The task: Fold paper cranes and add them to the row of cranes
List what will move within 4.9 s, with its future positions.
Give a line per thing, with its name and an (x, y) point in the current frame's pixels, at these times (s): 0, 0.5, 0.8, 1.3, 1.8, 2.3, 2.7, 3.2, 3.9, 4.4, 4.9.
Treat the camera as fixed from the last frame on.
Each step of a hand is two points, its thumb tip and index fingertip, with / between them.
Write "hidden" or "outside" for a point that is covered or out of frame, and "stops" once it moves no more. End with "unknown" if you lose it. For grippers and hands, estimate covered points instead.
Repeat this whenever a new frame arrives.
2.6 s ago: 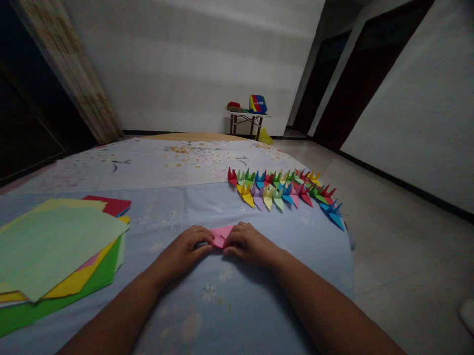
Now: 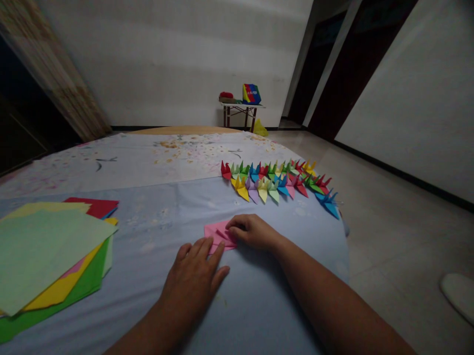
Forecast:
left hand: (224, 266)/(224, 246) (224, 271)/(229, 247) (224, 272)/(231, 248) (224, 271)/(231, 248) (224, 271)/(232, 249) (224, 270)/(233, 250) (225, 272)/(233, 252) (225, 272)/(228, 249) stops
right hand: (232, 232)/(226, 233) (233, 242)/(229, 241) (233, 245)/(228, 241) (236, 244)/(228, 241) (235, 239)/(227, 241) (236, 239)/(227, 241) (235, 238)/(226, 239) (231, 238)/(223, 234) stops

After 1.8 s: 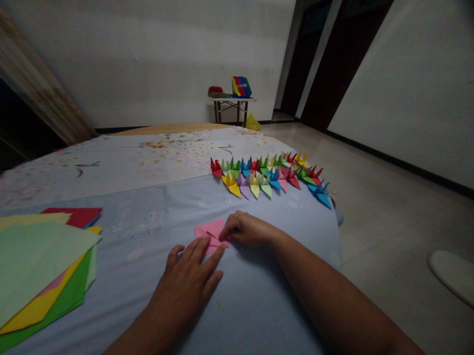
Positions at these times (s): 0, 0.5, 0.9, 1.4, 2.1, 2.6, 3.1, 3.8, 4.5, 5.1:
left hand: (217, 271)/(225, 248) (217, 271)/(226, 250) (217, 273)/(225, 252) (218, 273)/(221, 249) (221, 275)/(223, 251) (220, 277)/(224, 250) (219, 276)/(223, 251) (214, 269)/(222, 247) (200, 259)/(213, 245) (204, 284)/(218, 270)
right hand: (227, 238)/(219, 240) (228, 238)/(219, 240) (227, 237)/(217, 238) (222, 237)/(214, 234) (221, 239)/(213, 235) (220, 240)/(214, 236) (221, 239)/(213, 235) (219, 238)/(213, 233) (216, 241)/(216, 235) (217, 241)/(217, 235)

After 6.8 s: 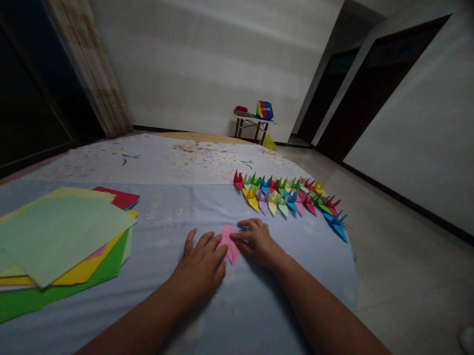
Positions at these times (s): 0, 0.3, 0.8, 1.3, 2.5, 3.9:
left hand: (224, 263)/(230, 251) (224, 261)/(230, 251) (230, 267)/(236, 251) (218, 251)/(229, 242) (223, 235)/(223, 233) (225, 236)/(222, 235)
right hand: (236, 243)/(229, 236) (233, 239)/(231, 227) (229, 229)/(234, 229) (234, 238)/(240, 236) (229, 236)/(230, 234) (230, 235)/(229, 231)

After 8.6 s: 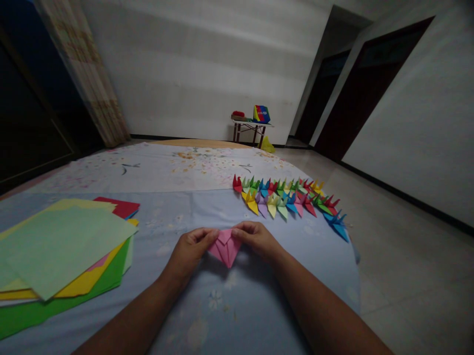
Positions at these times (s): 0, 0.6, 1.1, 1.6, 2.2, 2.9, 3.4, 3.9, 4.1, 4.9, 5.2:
pink folded origami paper: (225, 247) (228, 240) (228, 245) (230, 248) (229, 251) (224, 244) (227, 238) (225, 235) (221, 232) (224, 251) (223, 253)
left hand: (222, 232)/(225, 234) (222, 239)/(222, 223) (224, 234)/(227, 236) (225, 237)/(229, 238) (226, 238)/(228, 242) (217, 228)/(217, 223) (227, 244)/(226, 229) (230, 248)/(211, 216) (225, 240)/(211, 215) (222, 235)/(223, 228) (222, 238)/(222, 227)
right hand: (234, 233)/(231, 235) (236, 227)/(234, 232) (233, 231)/(233, 235) (234, 233)/(232, 237) (233, 236)/(232, 242) (235, 233)/(230, 226) (236, 228)/(234, 223) (231, 240)/(226, 227) (230, 240)/(223, 229) (228, 244)/(225, 231) (238, 260)/(227, 246)

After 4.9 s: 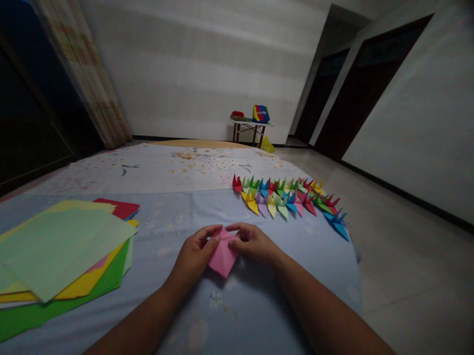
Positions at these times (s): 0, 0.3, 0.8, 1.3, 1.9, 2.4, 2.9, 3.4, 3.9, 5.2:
pink folded origami paper: (224, 251) (223, 254) (224, 254) (231, 256) stops
left hand: (222, 235)/(222, 228) (222, 239)/(222, 227) (222, 257)/(226, 256) (229, 268)/(232, 261) (229, 273)/(232, 258) (231, 273)/(240, 265) (232, 273)/(242, 267) (231, 275)/(239, 272) (231, 275)/(240, 271) (229, 282)/(239, 279)
right hand: (227, 244)/(225, 231) (238, 260)/(227, 246) (239, 254)/(230, 250) (243, 249)/(239, 247) (234, 250)/(235, 247) (233, 251)/(236, 248) (233, 251)/(236, 247) (238, 245)/(239, 245) stops

